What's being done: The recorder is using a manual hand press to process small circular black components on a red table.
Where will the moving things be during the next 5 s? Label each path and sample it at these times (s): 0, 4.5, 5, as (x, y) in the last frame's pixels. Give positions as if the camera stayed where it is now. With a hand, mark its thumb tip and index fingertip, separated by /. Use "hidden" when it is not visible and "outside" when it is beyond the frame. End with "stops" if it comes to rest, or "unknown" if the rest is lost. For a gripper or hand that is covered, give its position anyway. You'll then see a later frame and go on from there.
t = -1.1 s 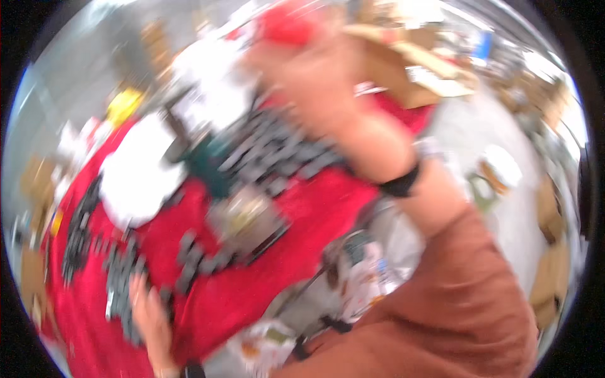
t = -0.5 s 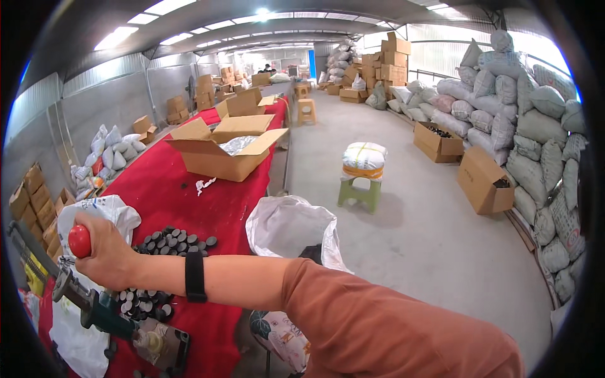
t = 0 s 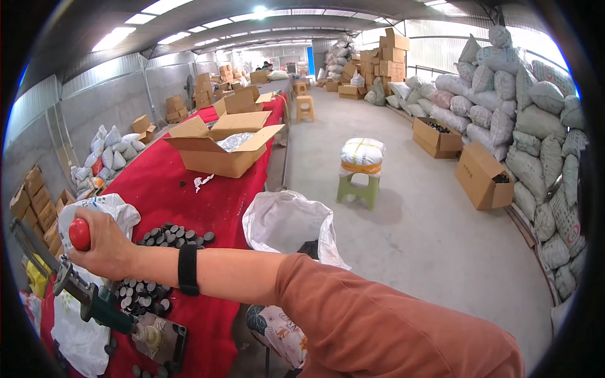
press lever with red ball knob: (79, 235) (111, 264) (113, 269)
round black cap: hidden outside (151, 334)
right hand: (76, 248)/(79, 232) (46, 191)/(58, 200) (57, 210)/(68, 201)

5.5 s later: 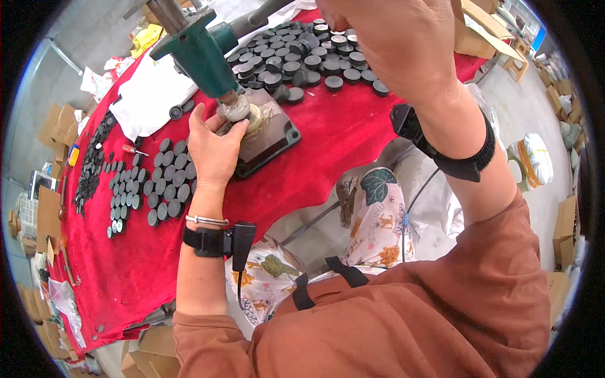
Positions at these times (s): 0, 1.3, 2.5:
press lever with red ball knob: (265, 13) (250, 8) (370, 10)
round black cap: hidden (219, 137) (239, 115)
left hand: (243, 121)/(201, 107) (231, 144)/(209, 119) (215, 180)/(201, 165)
right hand: outside outside (314, 31)/(313, 10)

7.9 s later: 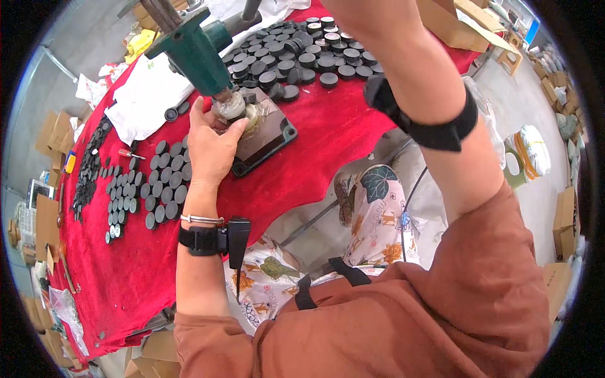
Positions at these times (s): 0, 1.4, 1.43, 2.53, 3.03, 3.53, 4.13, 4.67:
press lever with red ball knob: (251, 9) (250, 4) (251, 4) (241, 10) (246, 7) (370, 107) (239, 2) (245, 3)
round black cap: hidden hidden hidden (212, 172) (234, 118) (240, 119) stops
round black cap: hidden hidden hidden hidden hidden hidden (202, 143) (232, 123)
left hand: (240, 121)/(204, 100) (238, 123)/(213, 100) (239, 121)/(214, 99) (222, 175)/(195, 155) (246, 118)/(213, 97) (216, 140)/(185, 119) (211, 149)/(198, 138) (245, 120)/(233, 112)

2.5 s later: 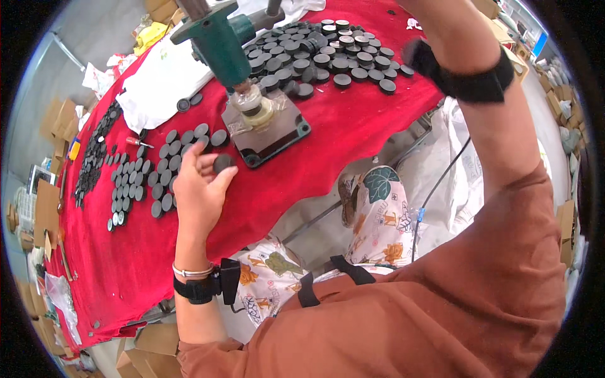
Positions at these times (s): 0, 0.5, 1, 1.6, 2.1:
press lever with red ball knob: (273, 8) (277, 4) (387, 107) outside (277, 1)
round black cap: (223, 163) (248, 112) (253, 113) stops
round black cap: hidden hidden hidden (214, 135) (246, 116)
left hand: (232, 167)/(206, 146) (260, 113)/(228, 90) (228, 132)/(198, 110) (223, 141)/(210, 129) (259, 114)/(246, 106)
right hand: outside outside (362, 115)/(361, 83) unknown

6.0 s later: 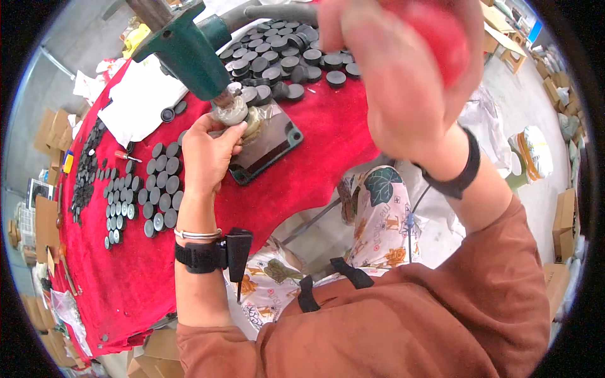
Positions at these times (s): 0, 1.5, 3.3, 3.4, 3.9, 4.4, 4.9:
press lever with red ball knob: (430, 40) outside outside (414, 2) (401, 112) outside outside
round black cap: hidden hidden hidden hidden (171, 185) (177, 156) (232, 122)
left hand: (243, 124)/(235, 116) (243, 121)/(200, 99) (240, 126)/(208, 105) (242, 124)/(200, 101) (182, 178)/(165, 178) (187, 156)/(169, 151) (244, 124)/(200, 100)

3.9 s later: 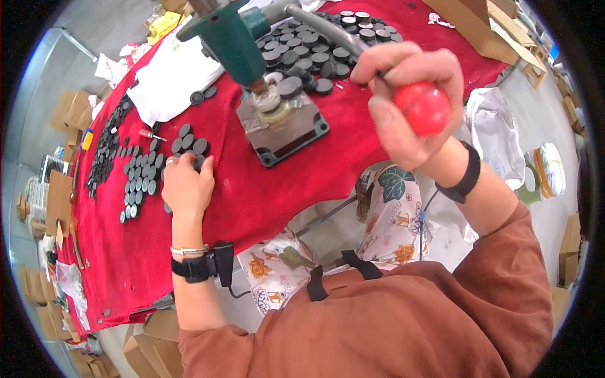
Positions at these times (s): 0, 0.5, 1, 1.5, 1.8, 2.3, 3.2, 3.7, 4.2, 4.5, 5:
press lever with red ball knob: (420, 107) outside outside (410, 126) (428, 100) outside (440, 51) (428, 79) outside (317, 0) (447, 24)
round black cap: (198, 163) (206, 136) (265, 108) (271, 108) (271, 108) (271, 108) hidden hidden hidden hidden hidden
round black cap: hidden hidden hidden hidden (200, 182) (230, 151) (280, 100) (279, 109) hidden hidden hidden
round black cap: hidden hidden hidden hidden hidden hidden hidden (199, 157) (258, 120) (261, 110) (261, 111)
left hand: (207, 159)/(189, 158) (214, 139)/(195, 132) (273, 112)/(232, 86) (241, 139)/(215, 120) (221, 189)/(202, 176) (233, 155)/(206, 139) (264, 113)/(224, 91) (206, 161)/(193, 152) (268, 123)/(231, 95) (275, 109)/(230, 86) (267, 110)/(226, 90)

